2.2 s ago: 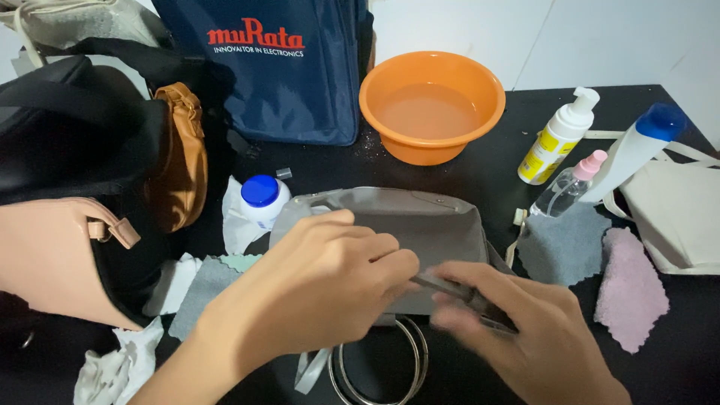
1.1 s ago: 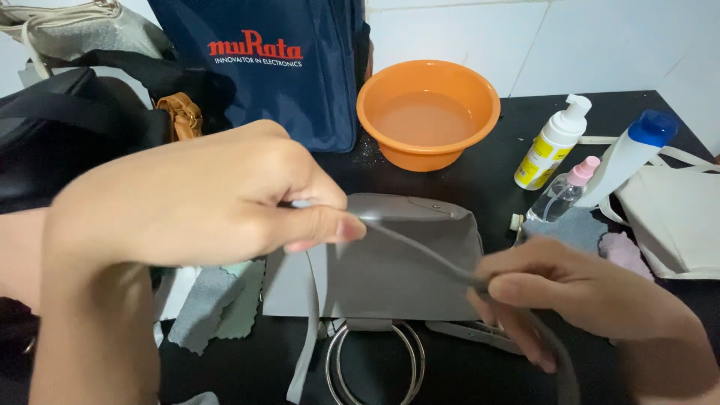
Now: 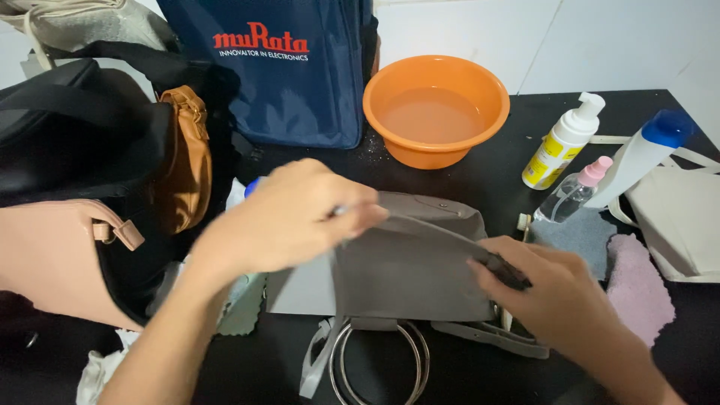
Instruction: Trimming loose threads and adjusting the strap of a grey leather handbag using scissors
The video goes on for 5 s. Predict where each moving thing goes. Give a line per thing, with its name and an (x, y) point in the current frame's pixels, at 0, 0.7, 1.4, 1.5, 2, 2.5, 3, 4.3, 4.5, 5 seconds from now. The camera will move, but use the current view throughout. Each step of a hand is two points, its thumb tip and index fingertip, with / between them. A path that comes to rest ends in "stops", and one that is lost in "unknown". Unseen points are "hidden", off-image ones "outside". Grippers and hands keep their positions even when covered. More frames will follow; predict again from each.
grey leather shoulder strap: (416, 224) (314, 240) (308, 234) (308, 233) (275, 231) (281, 237) (311, 242) (310, 252) stops
left hand: (379, 208)/(330, 232) (443, 290)/(411, 289) (433, 270)/(389, 279) (436, 274)/(397, 282) (401, 244)/(389, 258) (401, 248)/(391, 259) (433, 269)/(427, 279) (437, 280)/(408, 291) (443, 286)/(415, 294) (442, 298)/(429, 301)
right hand: (478, 275)/(481, 259) (456, 321)/(462, 300) (469, 301)/(444, 266) (472, 296)/(442, 265) (454, 325)/(458, 311) (524, 341)/(501, 316) (454, 305)/(454, 271) (665, 336)/(650, 331) (597, 319)/(601, 312) (468, 314)/(464, 321)

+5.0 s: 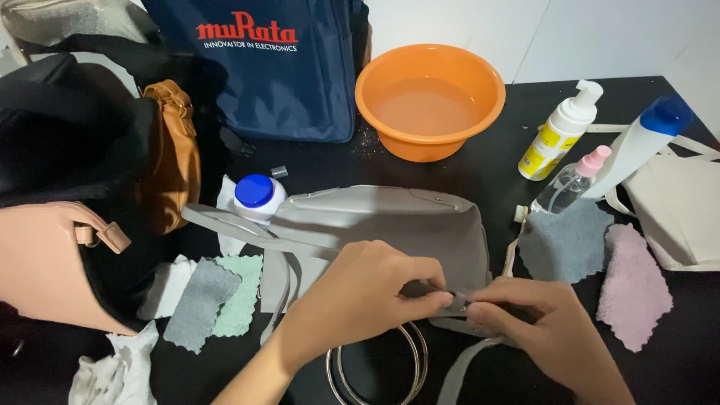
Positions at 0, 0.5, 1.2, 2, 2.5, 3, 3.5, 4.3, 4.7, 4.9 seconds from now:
grey leather shoulder strap: (309, 250) (313, 249) (316, 254) (310, 240) (312, 236) (320, 231) (317, 227) (329, 174) (330, 180) (344, 182)
grey leather handbag with metal ring handles: (380, 230) (380, 230) (380, 230) (380, 230) (380, 230) (380, 230) (380, 230) (408, 255) (400, 261) (400, 261)
left hand: (443, 296)/(429, 299) (441, 304)/(425, 294) (442, 306)/(445, 288) (420, 271)/(432, 272) (426, 291)/(446, 259) (463, 296)/(450, 266) (455, 267)/(452, 243) (457, 195)/(458, 170) (455, 219)/(456, 202) (461, 220)/(470, 226)
right hand: (468, 310)/(464, 317) (467, 304)/(462, 314) (454, 309)/(443, 313) (477, 329)/(457, 254) (477, 270)/(471, 256) (483, 261)/(482, 225) (485, 254)/(477, 228) (473, 239)/(471, 211) (482, 246)/(492, 210) (526, 264)/(543, 213)

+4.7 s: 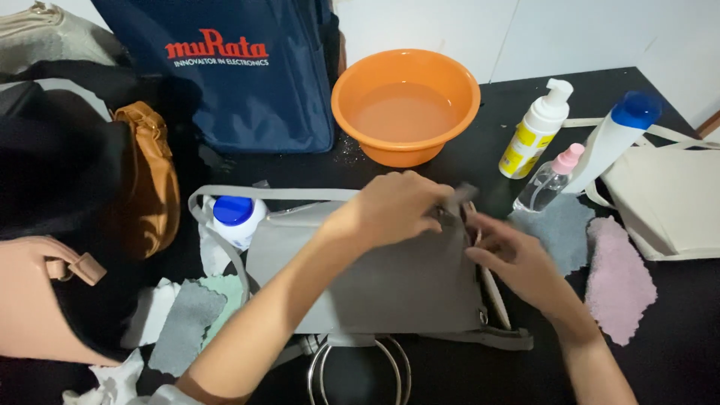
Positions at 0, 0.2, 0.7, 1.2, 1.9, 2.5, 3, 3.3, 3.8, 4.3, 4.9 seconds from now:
grey leather shoulder strap: (309, 194) (324, 194) (320, 271) (353, 315) (345, 348) (454, 385) (444, 382) (447, 384) (433, 390) stops
grey leather handbag with metal ring handles: (377, 276) (377, 276) (377, 276) (377, 276) (377, 276) (377, 276) (377, 276) (377, 276) (377, 276) (366, 264) (363, 262)
left hand: (437, 225)/(437, 208) (444, 225)/(453, 231) (464, 289)/(465, 281) (523, 365)/(513, 311) outside (474, 318)/(487, 299) (474, 314)/(493, 309) (490, 315)/(488, 306) (470, 304)/(496, 305) (478, 284)/(491, 289) (470, 282)/(479, 287)
right hand: (466, 250)/(475, 212) (507, 268)/(522, 215) (578, 330)/(572, 287) (579, 311)/(545, 275) (552, 331)/(523, 336) outside outside outside (502, 397)/outside (495, 383)/(496, 400) (500, 352)/(508, 380)

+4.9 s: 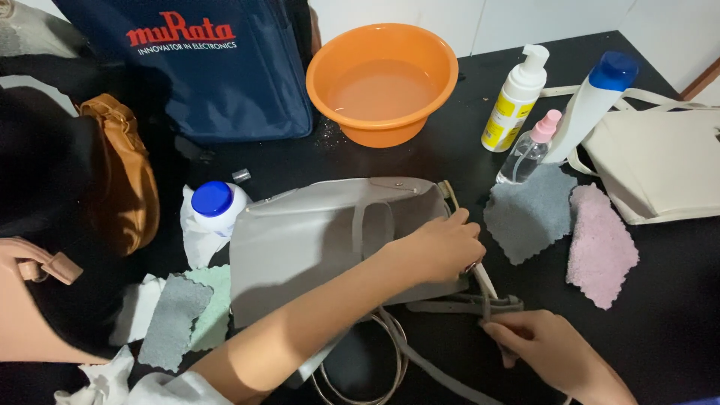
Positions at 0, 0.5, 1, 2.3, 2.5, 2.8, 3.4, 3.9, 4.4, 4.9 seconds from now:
grey leather shoulder strap: (422, 362) (430, 363) (429, 365) (414, 349) (408, 349) (407, 347) (401, 342) (401, 343) (396, 338) (397, 338)
left hand: (456, 260)/(465, 263) (467, 260)/(481, 248) (455, 264)/(471, 278) (490, 269)/(497, 260) (486, 263)/(498, 254) (481, 262)/(502, 256) (475, 262)/(504, 256) (478, 264)/(495, 262) (474, 261)/(496, 249) (487, 295)/(484, 275)
right hand: (487, 326)/(496, 352) (483, 302)/(475, 308) (482, 304)/(475, 303) (507, 301)/(516, 273) (502, 303)/(502, 286) (496, 292)/(499, 274) (496, 295)/(504, 269) (462, 289)/(468, 281) (496, 288)/(501, 282) (495, 293)/(502, 266)

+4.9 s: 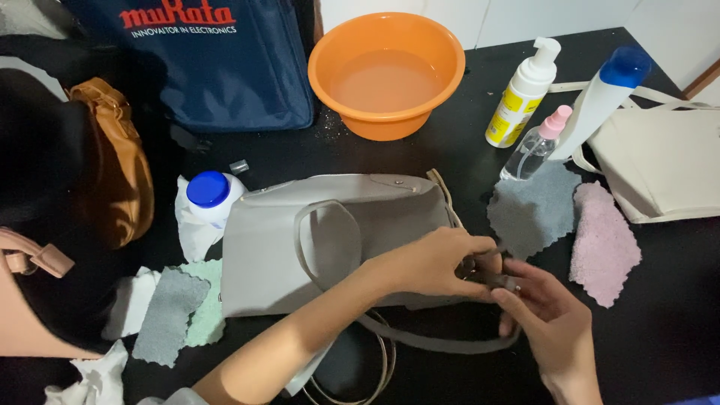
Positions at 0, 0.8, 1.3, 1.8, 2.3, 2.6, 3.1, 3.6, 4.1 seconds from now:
grey leather shoulder strap: (399, 336) (401, 340) (401, 339) (400, 337) (399, 339) (399, 350) (400, 346) (399, 346) (388, 356)
left hand: (493, 295)/(490, 275) (490, 294)/(504, 282) (486, 299)/(501, 283) (486, 297)/(499, 279) (491, 300)/(501, 281) (497, 310)/(508, 293) (468, 269)/(497, 261) (474, 260)/(491, 252) (482, 309)/(519, 284)
right hand: (499, 292)/(506, 265) (510, 285)/(492, 306) (503, 290)/(487, 309) (499, 288)/(486, 311) (509, 310)/(490, 313) (512, 297)/(495, 292) (509, 299)/(478, 289) (504, 291)/(475, 287) (503, 331)/(471, 308)

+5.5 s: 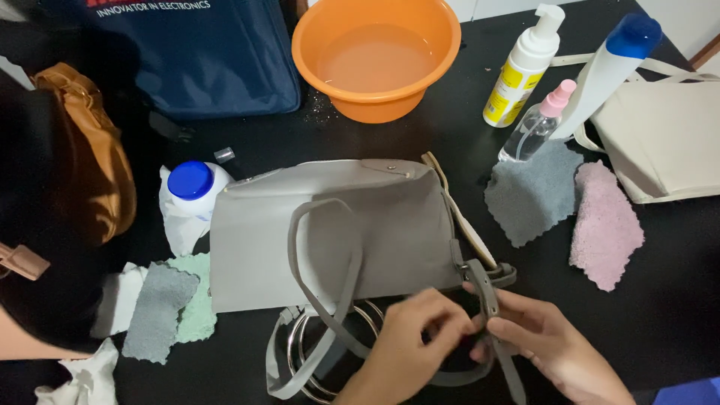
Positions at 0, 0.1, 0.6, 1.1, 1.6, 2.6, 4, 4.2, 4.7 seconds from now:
grey leather shoulder strap: (343, 333) (342, 333) (348, 336) (352, 336) (352, 337) (354, 338) (358, 335) (358, 334) (353, 339)
left hand: (463, 317)/(467, 328) (461, 303)/(469, 307) (486, 296)/(482, 312) (488, 299)/(477, 313) (482, 302)/(478, 311) (482, 312)/(471, 314) (472, 315)/(463, 317) (473, 315)/(465, 317) (475, 310)/(465, 318)
right hand: (490, 322)/(467, 286) (487, 320)/(464, 289) (491, 324)/(483, 293) (490, 319)/(476, 320) (494, 311)/(483, 335) (490, 315)/(488, 340) (487, 309)/(495, 337) (486, 311)/(486, 339) (486, 307)/(479, 347)

